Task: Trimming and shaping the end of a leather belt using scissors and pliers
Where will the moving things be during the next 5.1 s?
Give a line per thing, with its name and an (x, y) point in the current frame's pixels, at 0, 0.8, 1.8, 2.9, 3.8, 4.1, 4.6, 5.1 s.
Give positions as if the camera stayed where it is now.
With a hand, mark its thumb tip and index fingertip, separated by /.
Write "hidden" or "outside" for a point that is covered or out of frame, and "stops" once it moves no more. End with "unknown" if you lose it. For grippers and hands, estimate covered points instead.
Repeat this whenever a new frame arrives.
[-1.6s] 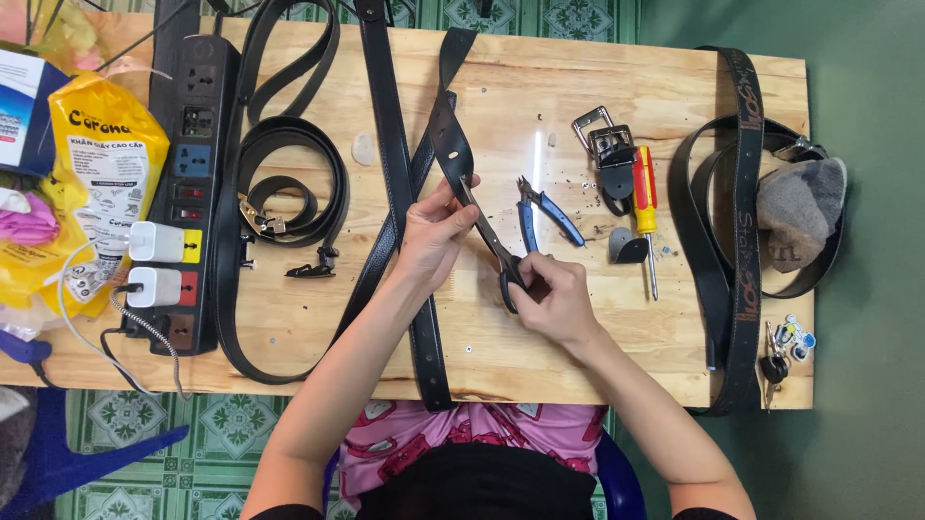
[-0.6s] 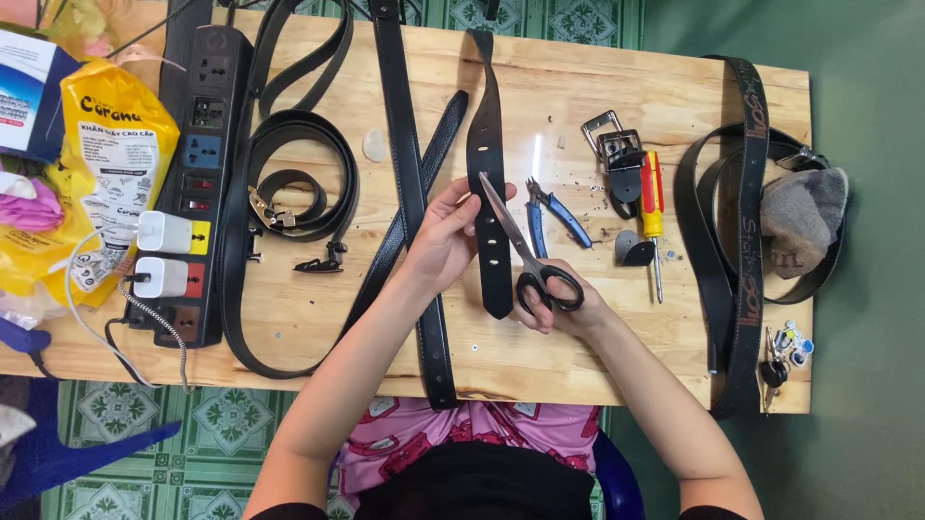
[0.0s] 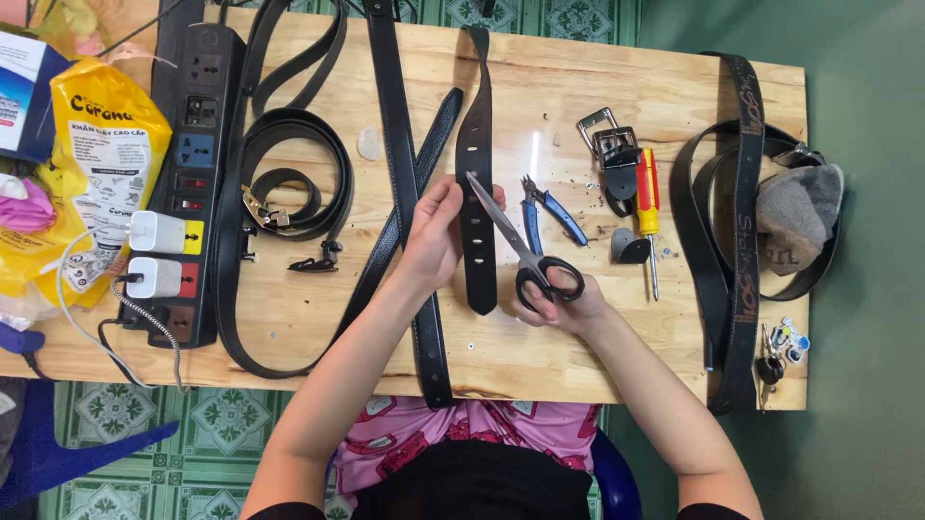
black leather belt with oval holes: (474, 169) (469, 166) (482, 164) (455, 156) (441, 157) (439, 157) (450, 159) (442, 158)
left hand: (458, 187)/(476, 173) (460, 190)/(474, 191) (475, 190)/(485, 170) (467, 183)/(450, 170) stops
right hand: (551, 266)/(535, 293) (550, 267)/(539, 301) (523, 271)/(544, 266) (523, 282)/(542, 280) (556, 272)/(548, 286) stops

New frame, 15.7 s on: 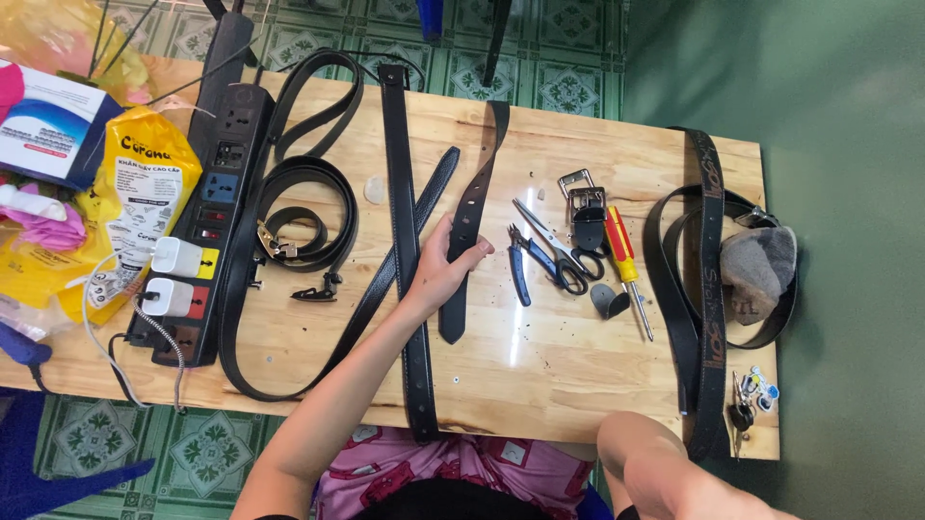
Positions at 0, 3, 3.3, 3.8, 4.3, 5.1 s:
left hand: (490, 244)/(480, 225) (464, 230)/(482, 223) (463, 228)/(481, 223) (469, 235)/(483, 220) (473, 228)/(483, 209) (474, 227)/(481, 208)

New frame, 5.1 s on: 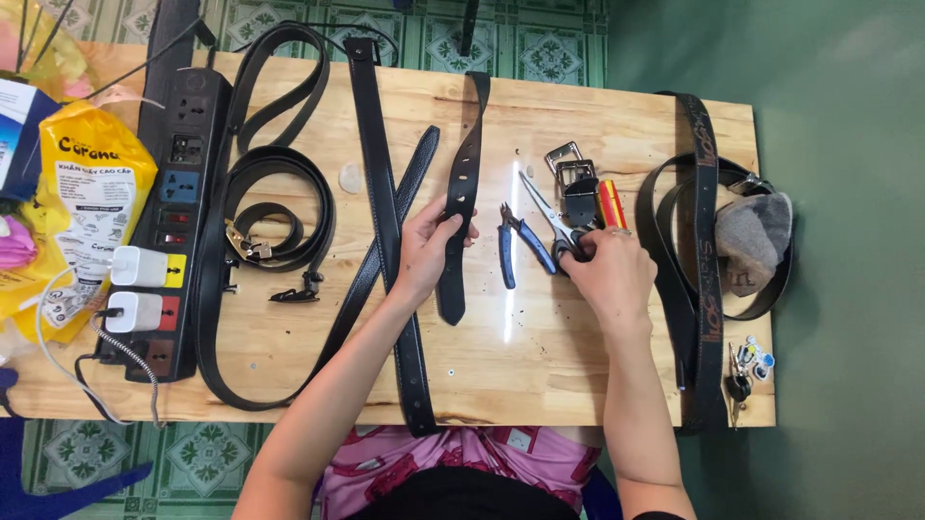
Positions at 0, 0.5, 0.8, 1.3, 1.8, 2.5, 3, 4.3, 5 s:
black leather belt with oval holes: (461, 195) (441, 192) (435, 183) (443, 175) (441, 174) (436, 174) (434, 174) (435, 175) (428, 177)
black-handled scissors: (558, 227) (573, 203) (516, 233) (502, 241) (500, 243) (507, 238) (497, 243) (492, 237) (475, 245)
left hand: (459, 216)/(466, 195) (432, 200)/(451, 189) (428, 203)/(437, 183) (434, 205)/(436, 185) (434, 205)/(437, 183) (431, 206)/(433, 182) (434, 207)/(432, 185) (434, 211)/(431, 190) (436, 219)/(426, 204)
right hand: (567, 259)/(581, 252) (571, 228)/(577, 216) (527, 259)/(534, 252) (515, 258)/(530, 261) (512, 268)/(526, 269) (515, 265)/(527, 266) (510, 264)/(526, 267) (502, 264)/(516, 256) (486, 267)/(502, 265)

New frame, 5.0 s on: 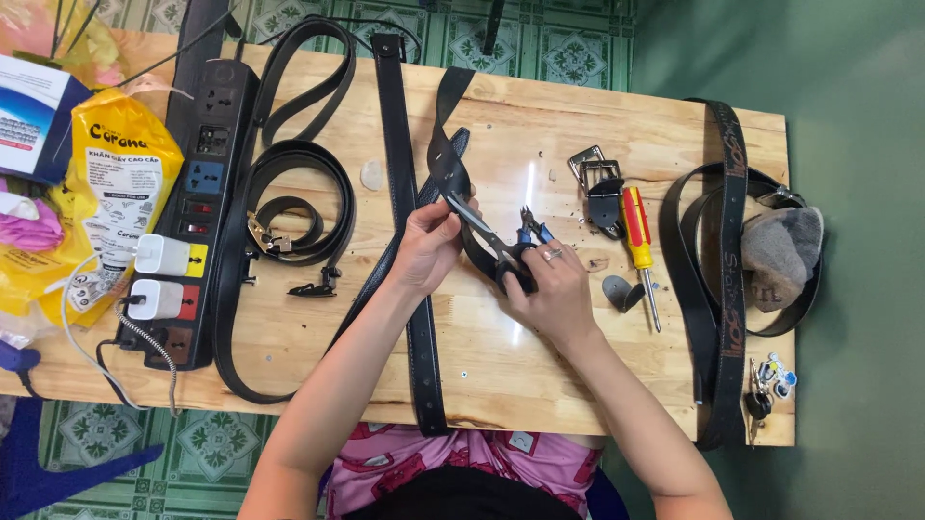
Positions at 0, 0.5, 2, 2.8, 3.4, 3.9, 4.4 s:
black-handled scissors: (497, 247) (529, 228) (504, 255) (498, 276) stops
left hand: (458, 219)/(449, 203) (455, 210)/(453, 191) (450, 216)/(454, 188) (441, 246)/(465, 190) stops
right hand: (507, 269)/(523, 268) (531, 257)/(543, 258) (515, 281)/(528, 280) (501, 301)/(523, 299) stops

